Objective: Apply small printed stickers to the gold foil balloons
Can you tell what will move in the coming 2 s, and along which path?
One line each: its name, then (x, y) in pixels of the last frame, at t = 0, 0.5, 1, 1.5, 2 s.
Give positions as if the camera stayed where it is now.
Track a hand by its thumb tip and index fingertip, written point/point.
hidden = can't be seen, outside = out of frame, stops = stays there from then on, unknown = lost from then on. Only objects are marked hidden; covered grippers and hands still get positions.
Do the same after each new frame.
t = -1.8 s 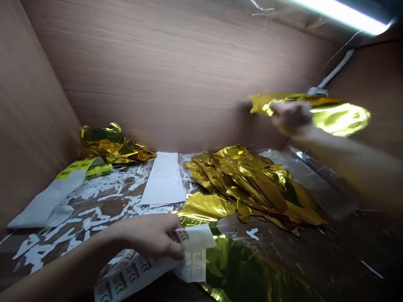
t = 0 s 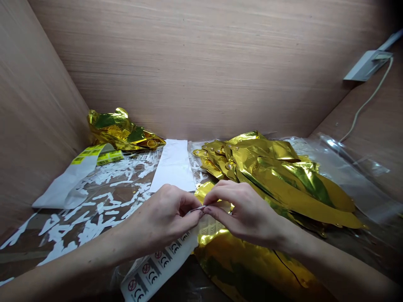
white sheet of printed CE stickers: (173, 250) (177, 246) (176, 252) (176, 232) outside
small printed sticker: hidden (204, 207) (203, 211) (194, 196) (199, 204)
left hand: (199, 214)/(196, 227) (205, 210)/(196, 226) (201, 216)/(190, 228) (192, 212)/(183, 217) (193, 280)/(191, 291)
right hand: (207, 209)/(208, 211) (209, 205)/(207, 210) (208, 212)/(206, 213) (209, 205)/(209, 209) (196, 208)/(198, 206)

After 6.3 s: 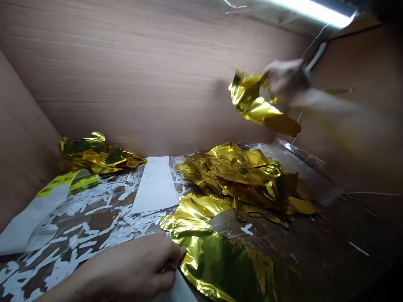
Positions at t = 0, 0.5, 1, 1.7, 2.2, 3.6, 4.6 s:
white sheet of printed CE stickers: (176, 292) (155, 265) (153, 256) (159, 259) (165, 254) outside outside
gold foil balloon: (261, 105) (256, 187) (258, 184) stops
small printed sticker: hidden hidden hidden (182, 225) (185, 190) hidden hidden
left hand: (164, 276)/(169, 279) (175, 236)/(170, 244) (182, 224)/(179, 232) (183, 225)/(177, 240) (172, 247)/(156, 254) outside/(201, 301) outside
right hand: (269, 81)/(271, 93) (225, 177)/(220, 170) (186, 224)/(190, 227) (184, 222)/(182, 225) (191, 198)/(187, 198) (179, 223)/(179, 226) outside/(203, 272)

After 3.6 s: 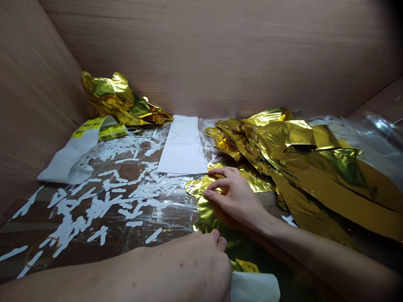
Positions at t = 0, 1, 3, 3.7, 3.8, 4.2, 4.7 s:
white sheet of printed CE stickers: (252, 288) outside hidden (210, 215) (210, 210) (221, 212) (214, 216)
gold foil balloon: (242, 235) (242, 235) hidden (322, 160) stops
left hand: (219, 288)/(220, 264) (219, 299)/(208, 299) unknown
right hand: (206, 191)/(206, 194) (250, 288)/(231, 248) unknown

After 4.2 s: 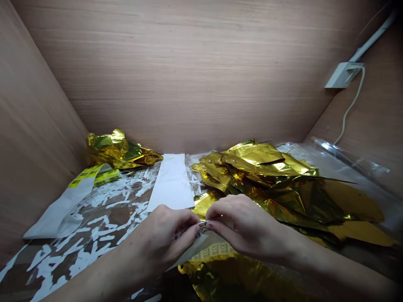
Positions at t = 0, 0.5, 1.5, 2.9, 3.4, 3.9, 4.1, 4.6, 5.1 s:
white sheet of printed CE stickers: (201, 246) (198, 251) outside hidden outside outside outside (217, 299) hidden
gold foil balloon: (230, 275) (230, 275) (230, 275) (230, 275) (230, 275) (233, 276) outside (334, 144) (323, 119)
small printed sticker: (203, 226) (202, 227) (197, 207) hidden hidden hidden hidden hidden hidden
left hand: (200, 228)/(199, 238) (199, 227)/(190, 244) outside outside outside outside outside/(200, 294) (198, 293)/(186, 292) unknown
right hand: (209, 222)/(210, 226) (206, 223)/(211, 229) (196, 223)/(198, 228) (203, 218)/(208, 222) outside/(228, 289) outside outside (352, 68)/(339, 88) (338, 53)/(326, 63)

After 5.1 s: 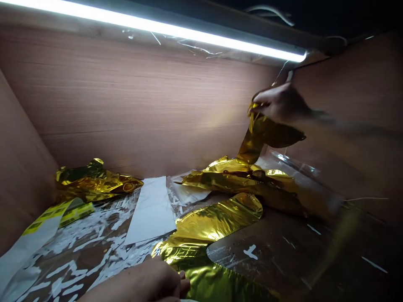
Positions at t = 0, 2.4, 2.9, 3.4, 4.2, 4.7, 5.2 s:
white sheet of printed CE stickers: hidden (173, 276) (183, 253) (171, 268) outside outside outside
gold foil balloon: (261, 143) (255, 189) stops
small printed sticker: hidden hidden (179, 238) (179, 242) (176, 247) (174, 252) (173, 255)
right hand: (256, 105)/(254, 108) (236, 188)/(236, 184) (189, 234)/(185, 236) (182, 239)/(180, 245) (173, 256)/(176, 256) (176, 256)/(175, 257) (178, 254)/(175, 258)

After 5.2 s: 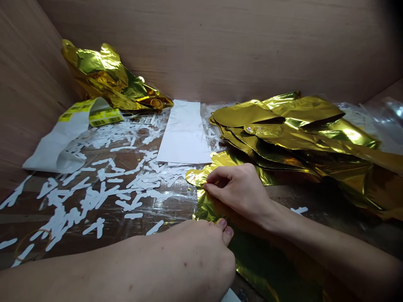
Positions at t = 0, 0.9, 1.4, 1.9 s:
white sheet of printed CE stickers: (230, 296) outside outside hidden
gold foil balloon: (252, 243) (252, 243) (252, 243) (249, 218)
left hand: (210, 273)/(222, 265) (219, 285)/(205, 288) (214, 271)/(202, 271) unknown
right hand: (211, 184)/(209, 187) (258, 286)/(241, 249) (247, 278)/(238, 242) (287, 265)/(281, 274)

